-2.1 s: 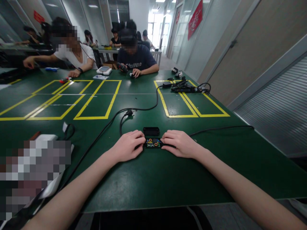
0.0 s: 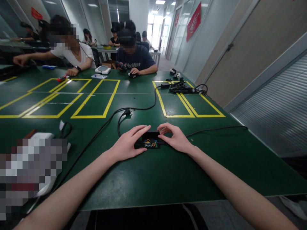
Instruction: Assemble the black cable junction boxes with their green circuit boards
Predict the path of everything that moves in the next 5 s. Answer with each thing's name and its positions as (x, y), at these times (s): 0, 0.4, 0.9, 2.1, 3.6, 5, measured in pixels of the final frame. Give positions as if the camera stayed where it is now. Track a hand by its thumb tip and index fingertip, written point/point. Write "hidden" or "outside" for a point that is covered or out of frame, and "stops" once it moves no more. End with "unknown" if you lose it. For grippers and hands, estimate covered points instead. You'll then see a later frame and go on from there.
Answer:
black junction box lid: (151, 135) (151, 135) (151, 136) (151, 139) (153, 141) (154, 142)
left hand: (144, 148)/(151, 126) (143, 147)/(151, 126) (143, 147)/(151, 127) (146, 146)/(152, 134) (150, 146)/(151, 140) (153, 148)/(150, 141)
right hand: (159, 136)/(157, 131) (159, 135)/(155, 132) (159, 137)/(155, 133) (158, 146)/(153, 138) (153, 148)/(152, 140) (155, 148)/(153, 142)

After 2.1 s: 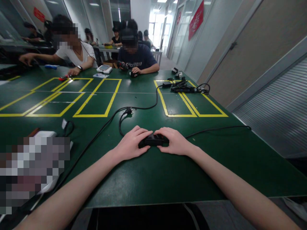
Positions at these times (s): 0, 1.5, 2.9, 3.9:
black junction box lid: (153, 139) (155, 140) (156, 141) (173, 122)
black junction box base: (153, 144) (155, 145) (156, 146) (172, 127)
left hand: (148, 145)/(153, 134) (152, 146)/(152, 140) (154, 147)/(151, 140) (142, 135)/(150, 121)
right hand: (159, 145)/(154, 137) (154, 148)/(153, 139) (156, 147)/(155, 141) (174, 131)/(177, 128)

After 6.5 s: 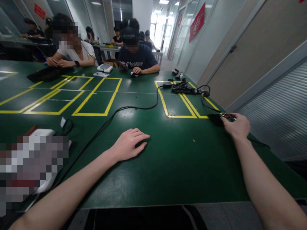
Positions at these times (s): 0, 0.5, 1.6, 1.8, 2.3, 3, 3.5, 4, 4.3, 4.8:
green circuit board with black cables: (225, 116) (207, 117) (155, 149) (155, 147) (154, 141) (153, 139) (153, 138) (155, 141) (156, 148) (154, 145)
black junction box lid: (231, 118) (212, 119) (151, 139) (151, 136) (148, 132) (151, 130) stops
black junction box base: (216, 119) (201, 119) (161, 161) (161, 159) (161, 155) (154, 148) stops
left hand: (146, 143)/(150, 138) (146, 143)/(150, 139) (152, 156)/(149, 140) (151, 154)/(149, 136) (145, 142)/(146, 137) (145, 139)/(147, 134) (143, 137)/(143, 133) (144, 140)/(140, 142) (143, 147)/(140, 148) (142, 144)/(138, 146)
right hand: (221, 116)/(224, 115) (202, 120)/(207, 118) (157, 154)/(152, 146) (158, 152)/(153, 141) (166, 162)/(170, 151) (159, 147)/(158, 140) (162, 138)/(160, 138) (166, 138)/(165, 140) (167, 144)/(166, 146) (165, 142)/(163, 143)

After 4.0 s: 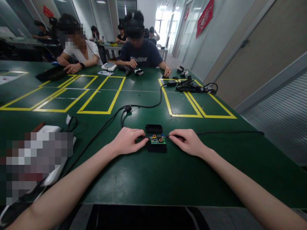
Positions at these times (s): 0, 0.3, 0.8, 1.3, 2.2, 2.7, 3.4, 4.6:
green circuit board with black cables: (158, 140) (158, 147) (157, 144) (155, 142) (156, 139) stops
black junction box base: (157, 148) (157, 148) (157, 148) (155, 146) (156, 143) stops
left hand: (147, 139)/(142, 140) (145, 146)/(142, 147) (144, 142)/(140, 144) (143, 141)/(144, 142) (145, 139)/(147, 141) (146, 141)/(149, 135) (151, 144)/(153, 136) (149, 143)/(154, 126)
right hand: (169, 137)/(168, 140) (170, 143)/(169, 146) (168, 141)/(166, 142) (166, 142)/(163, 141) (163, 144)/(163, 141) (163, 140)/(160, 135) (165, 133)/(160, 134) (164, 135)/(159, 129)

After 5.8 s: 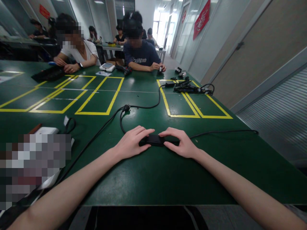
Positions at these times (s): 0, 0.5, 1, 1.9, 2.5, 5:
black junction box lid: (154, 137) (155, 137) (156, 140) (156, 143) (158, 145) (225, 115)
black junction box base: (155, 144) (155, 142) (156, 144) (156, 147) (158, 149) (218, 120)
left hand: (148, 144)/(154, 131) (150, 142)/(153, 135) (153, 145)/(152, 139) (156, 148)/(157, 138) (155, 147)/(155, 142) (151, 151)/(155, 149)
right hand: (164, 142)/(159, 137) (160, 142)/(155, 134) (159, 146)/(159, 141) (158, 149)/(159, 143) (158, 152)/(157, 142) (227, 117)/(226, 117)

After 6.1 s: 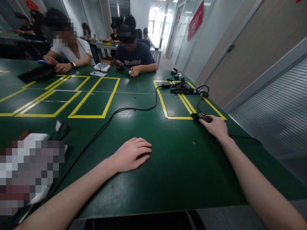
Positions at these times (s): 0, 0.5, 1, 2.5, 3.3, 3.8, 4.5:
green circuit board with black cables: (203, 117) (152, 159) (152, 154) (149, 149) (148, 157) (148, 154) (149, 152)
black junction box lid: (208, 119) (152, 148) (149, 141) (148, 137) stops
black junction box base: (196, 118) (152, 171) (152, 167) (148, 159) (149, 160) (149, 160) (149, 156)
left hand: (149, 156)/(152, 153) (153, 165)/(149, 154) (147, 162)/(150, 146) (140, 147)/(141, 148) (136, 155)/(137, 157) (136, 155)/(136, 156) (140, 151)/(141, 154)
right hand: (198, 120)/(202, 119) (156, 164)/(150, 155) (154, 159)/(149, 149) (153, 164)/(156, 156) (160, 157)/(158, 157) (159, 154)/(156, 153) (157, 157)/(159, 153)

